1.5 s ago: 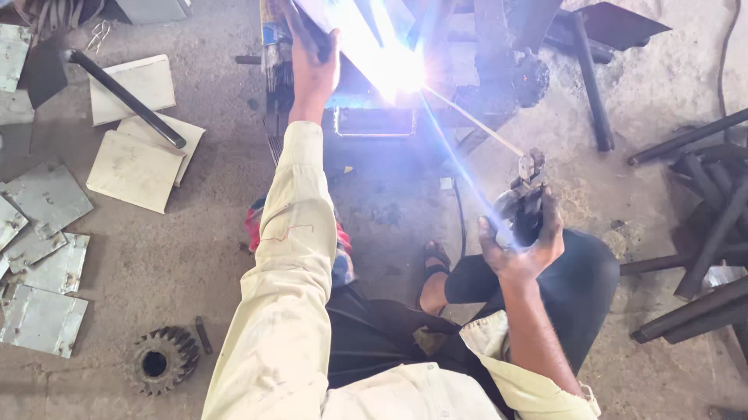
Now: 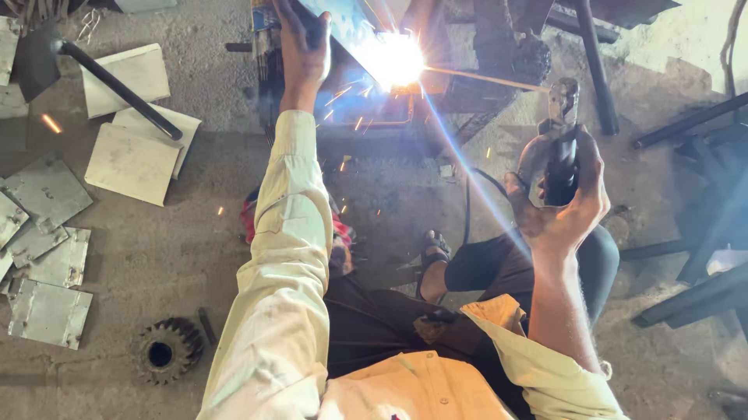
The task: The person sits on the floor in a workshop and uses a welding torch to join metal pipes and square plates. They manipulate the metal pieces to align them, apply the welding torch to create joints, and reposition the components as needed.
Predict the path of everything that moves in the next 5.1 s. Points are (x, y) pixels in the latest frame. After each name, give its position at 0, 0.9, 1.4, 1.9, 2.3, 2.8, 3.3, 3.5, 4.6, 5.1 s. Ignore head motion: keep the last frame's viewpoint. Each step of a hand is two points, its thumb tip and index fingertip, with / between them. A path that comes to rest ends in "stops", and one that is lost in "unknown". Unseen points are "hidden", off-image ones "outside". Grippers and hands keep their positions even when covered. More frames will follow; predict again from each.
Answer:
welding electrode holder with rod: (561, 157) (563, 155) (560, 152) (564, 151) (580, 158) (555, 162) (550, 159) (549, 158) (535, 182) (604, 180)
left hand: (327, 17)/outside (326, 17)/outside (322, 20)/outside (321, 19)/outside (320, 18)/outside (323, 16)/outside (321, 16)/outside (319, 16)/outside (321, 21)/outside (327, 34)/(273, 2)
right hand: (514, 175)/(574, 138) (519, 170)/(580, 132) (517, 168)/(581, 127) (521, 168)/(582, 126) (536, 164)/(600, 133) (504, 171)/(574, 142) (502, 170)/(572, 141) (501, 171)/(566, 143) (484, 188)/(555, 159) (555, 174)/(637, 170)

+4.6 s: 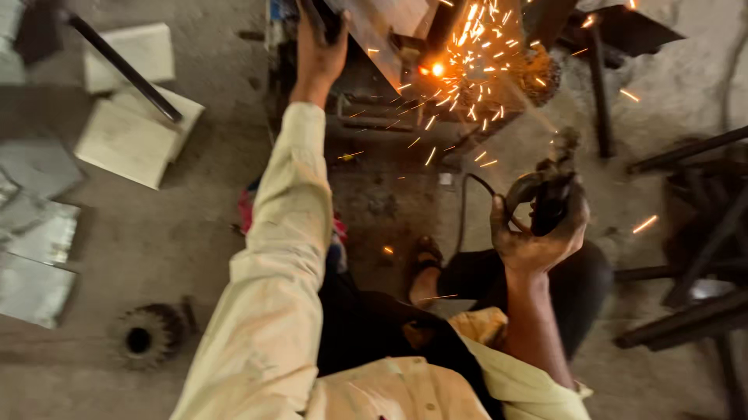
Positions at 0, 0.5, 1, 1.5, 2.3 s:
welding electrode holder with rod: (553, 196) (619, 201) (621, 192) (629, 196) (654, 213)
metal plate blade with pipe handle: (394, 35) (382, 36) (382, 3) (402, 39) (410, 43)
left hand: (348, 15)/outside (354, 28)/outside (372, 11)/outside (390, 10)/outside outside
right hand: (500, 198)/(576, 175) (571, 190)/(652, 193) (576, 192)/(649, 195) (588, 187)/(653, 196) (617, 198)/(682, 221)

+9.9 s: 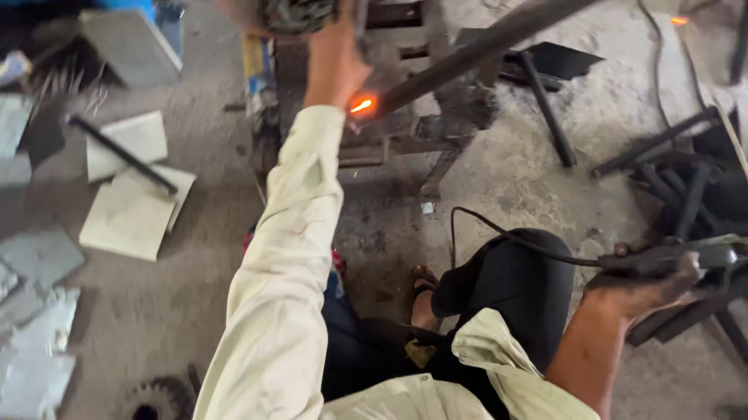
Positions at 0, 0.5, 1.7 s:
welding electrode holder with rod: (660, 261) (635, 306) (630, 306)
metal plate blade with pipe handle: (392, 82) (371, 54) (605, 39)
left hand: (353, 52)/outside (348, 24)/outside outside
right hand: (688, 259)/(690, 246) (670, 308)/(651, 302) (660, 310)/(647, 310)

